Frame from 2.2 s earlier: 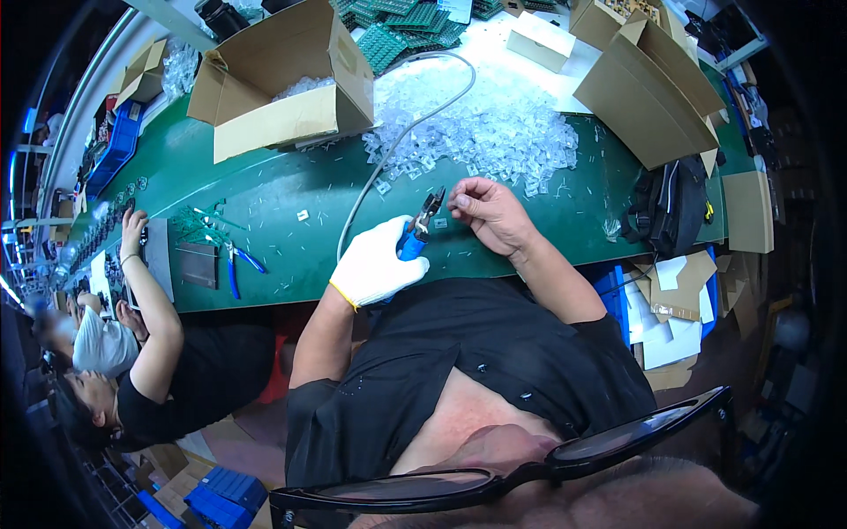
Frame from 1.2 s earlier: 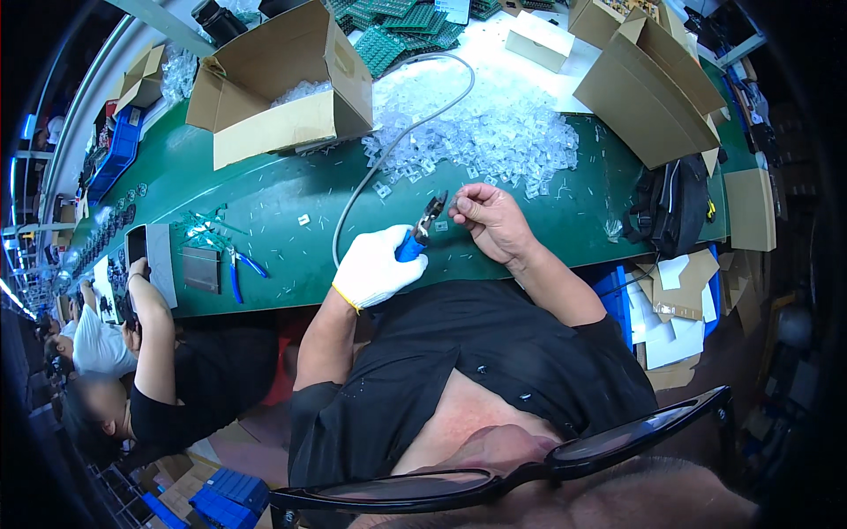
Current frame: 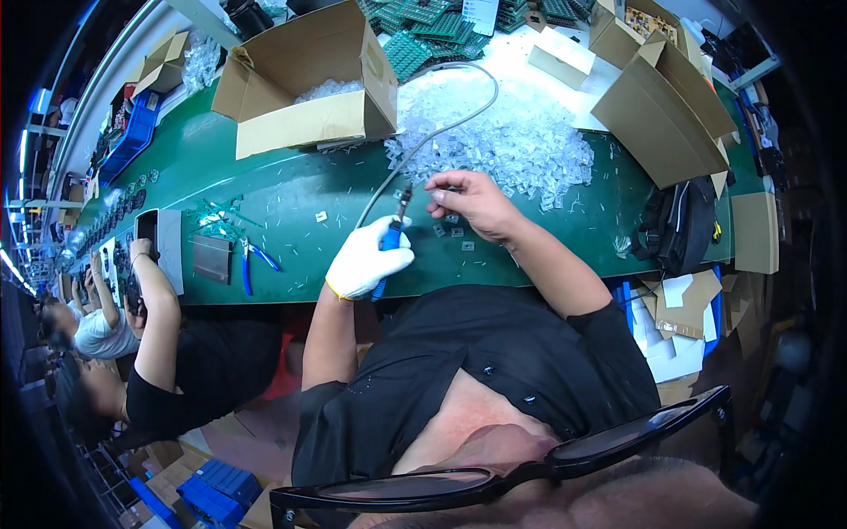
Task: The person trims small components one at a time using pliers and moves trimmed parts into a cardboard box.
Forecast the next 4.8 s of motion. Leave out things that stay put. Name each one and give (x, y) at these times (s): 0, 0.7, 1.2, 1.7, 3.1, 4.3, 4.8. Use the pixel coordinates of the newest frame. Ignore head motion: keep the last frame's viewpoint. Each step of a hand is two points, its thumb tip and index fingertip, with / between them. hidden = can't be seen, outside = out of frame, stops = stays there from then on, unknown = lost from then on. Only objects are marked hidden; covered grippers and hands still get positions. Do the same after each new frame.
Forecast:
blue-handled cutting pliers: (394, 229) (418, 236) (406, 229) (370, 220) (418, 235) (390, 225) (394, 223)
small clear plastic part: (435, 192) (448, 199) (455, 206) hidden hidden hidden hidden
small clear plastic part: hidden hidden hidden (400, 196) (449, 201) (455, 217) hidden
left hand: (410, 255)/(407, 228) (426, 267)/(417, 237) (417, 256)/(410, 241) (374, 238)/(396, 210) (423, 270)/(425, 238) (406, 246)/(412, 219) (408, 246)/(415, 219)
right hand: (432, 197)/(425, 191) (455, 199)/(450, 188) (461, 207)/(458, 201) (411, 206)/(405, 195) (455, 203)/(460, 166) (461, 224)/(458, 205) (455, 178)/(455, 165)

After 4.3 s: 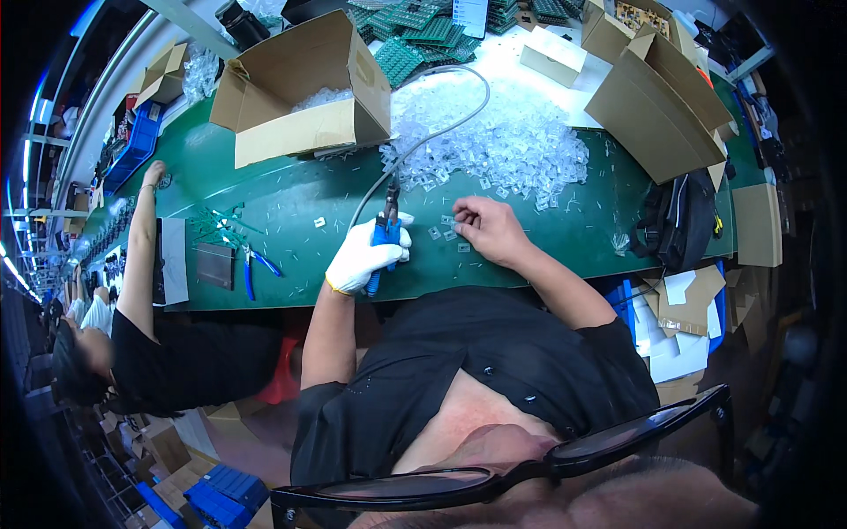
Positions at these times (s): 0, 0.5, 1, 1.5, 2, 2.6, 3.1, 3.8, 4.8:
blue-handled cutting pliers: (386, 229) (390, 227) (416, 233) (412, 235) (401, 230) (400, 230) (413, 227) (407, 232) (407, 227)
small clear plastic part: hidden (449, 169) (450, 192) (442, 199) (451, 206) hidden hidden hidden hidden
small clear plastic part: hidden hidden hidden hidden hidden (441, 178) (441, 192) (445, 199) hidden
left hand: (402, 249)/(408, 223) (403, 249)/(411, 223) (425, 261)/(421, 227) (422, 265)/(420, 242) (414, 255)/(414, 236) (413, 255)/(413, 236) (423, 256)/(418, 229) (417, 256)/(412, 238) (416, 251)/(410, 227)
right hand: (457, 226)/(454, 207) (451, 181)/(450, 169) (457, 192)/(453, 181) (450, 200)/(445, 189) (458, 209)/(453, 203) (445, 183)/(443, 176) (448, 195)/(446, 185) (448, 203)/(449, 197) (452, 186)/(441, 177)

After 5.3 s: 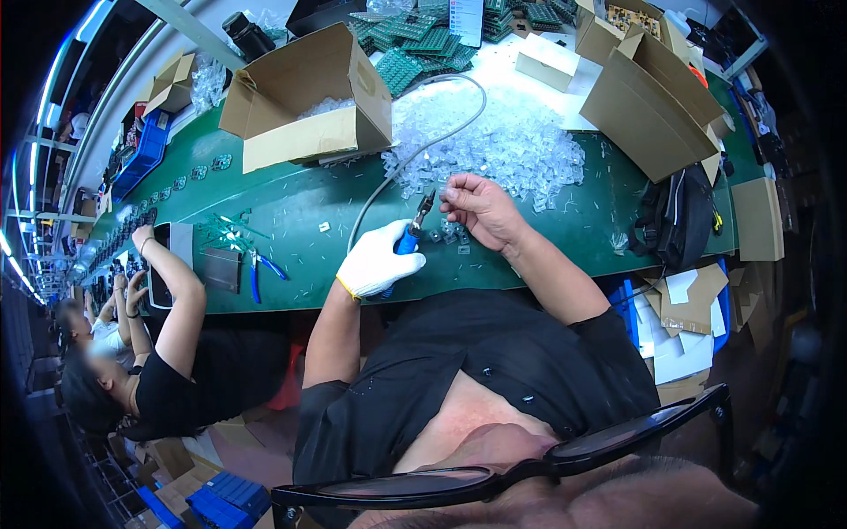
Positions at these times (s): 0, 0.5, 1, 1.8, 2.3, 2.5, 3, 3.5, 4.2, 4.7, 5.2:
small clear plastic part: hidden hidden hidden (473, 165) (445, 190) (444, 186) (439, 195) (439, 199) hidden hidden hidden
small clear plastic part: hidden hidden hidden hidden hidden hidden hidden hidden hidden (457, 188) (440, 194)
left hand: (421, 258)/(412, 228) (418, 258)/(412, 240) (411, 242)/(414, 227) (422, 252)/(416, 228) (423, 254)/(413, 228) (424, 255)/(415, 227) (424, 258)/(417, 232) (419, 259)/(414, 238) (419, 253)/(418, 237) (422, 257)/(420, 237) (426, 258)/(419, 230)
right hand: (450, 191)/(446, 188) (445, 200)/(444, 199) (453, 183)/(453, 170) (475, 168)/(471, 157) (452, 192)/(447, 183) (452, 188)/(450, 173) (443, 199)/(444, 183) (442, 203)/(443, 189) (473, 204)/(471, 190) (457, 191)/(453, 182) (448, 190)/(443, 185)

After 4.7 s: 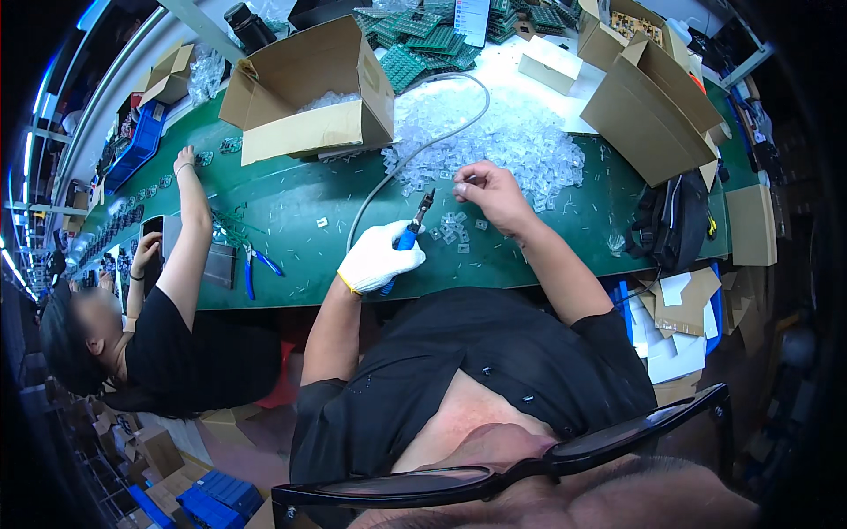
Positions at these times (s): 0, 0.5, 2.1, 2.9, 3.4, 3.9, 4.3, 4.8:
blue-handled cutting pliers: (410, 230) (419, 229) (410, 225) (417, 240) (418, 234) (399, 220) (380, 230) (361, 247)
small clear plastic part: hidden hidden (452, 164) (448, 207) (451, 203) hidden hidden hidden
right hand: (458, 190)/(455, 181) (450, 189)/(445, 183) (457, 174)/(452, 156) (454, 210)/(445, 156) (457, 208)/(452, 154) (440, 240)/(437, 222) (451, 196)/(447, 184) (470, 164)/(461, 158)

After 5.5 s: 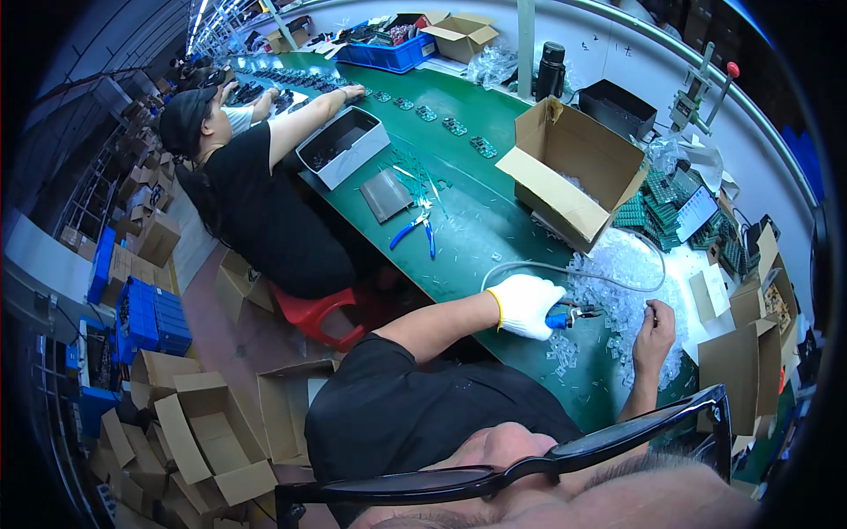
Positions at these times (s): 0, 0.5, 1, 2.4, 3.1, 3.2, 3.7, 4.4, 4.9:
blue-handled cutting pliers: (562, 319) (543, 307) (518, 304) (518, 304) (552, 305) (550, 305) (549, 310) (584, 307) (590, 326)
small clear plastic part: (648, 308) (637, 313) (687, 268) (667, 283) (609, 335) (609, 333) (608, 331) (602, 323) (599, 326)
left hand: (550, 330)/(551, 303) (541, 320)/(555, 282) (595, 324)/(604, 296) (607, 377)/(627, 348) (525, 314)/(539, 283) (522, 316)/(541, 283) (520, 312)/(534, 290) (546, 333)/(554, 304) (540, 346)/(561, 317)
right hand: (652, 309)/(651, 303) (639, 315)/(640, 309) (689, 267)/(688, 260) (671, 285)/(673, 273) (613, 336)/(614, 329) (612, 336)/(614, 328) (612, 335)/(614, 325) (601, 328)/(602, 319) (603, 331)/(607, 323)

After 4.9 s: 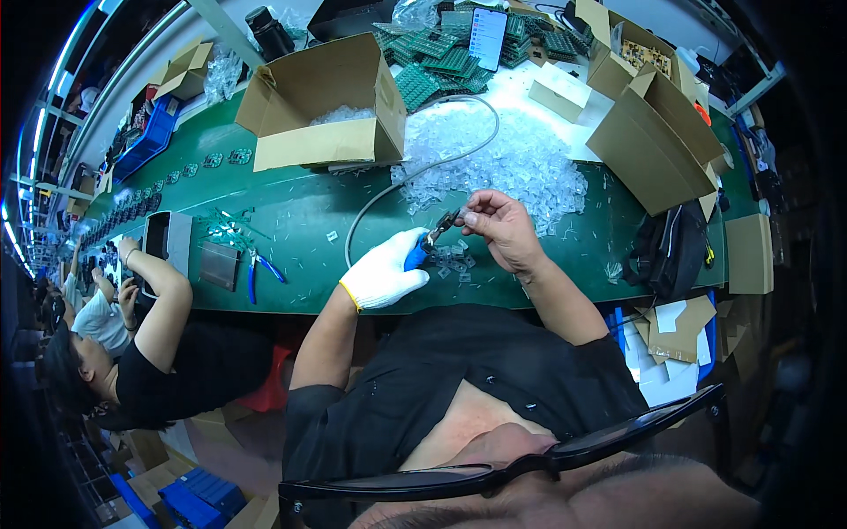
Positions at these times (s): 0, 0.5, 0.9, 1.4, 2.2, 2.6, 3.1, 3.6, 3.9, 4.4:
blue-handled cutting pliers: (423, 245) (420, 246) (387, 229) (401, 235) (424, 245) (432, 247) (432, 255) (428, 254) (425, 250) (408, 240)
small clear plastic part: (462, 214) (458, 218) (477, 231) hidden hidden hidden hidden hidden hidden hidden
small clear plastic part: hidden hidden hidden hidden (464, 211) (463, 214) (462, 221) (461, 220) (463, 222) (468, 237)
left hand: (423, 276)/(424, 233) (423, 261)/(416, 245) (402, 256)/(408, 238) unknown
right hand: (469, 216)/(468, 205) (465, 220)/(465, 210) (481, 235)/(481, 227) (477, 212)/(476, 201) (467, 217)/(471, 184) (467, 219)/(475, 178) (466, 226)/(474, 179) (464, 226)/(469, 181) (465, 227)/(471, 180) (475, 242)/(472, 227)

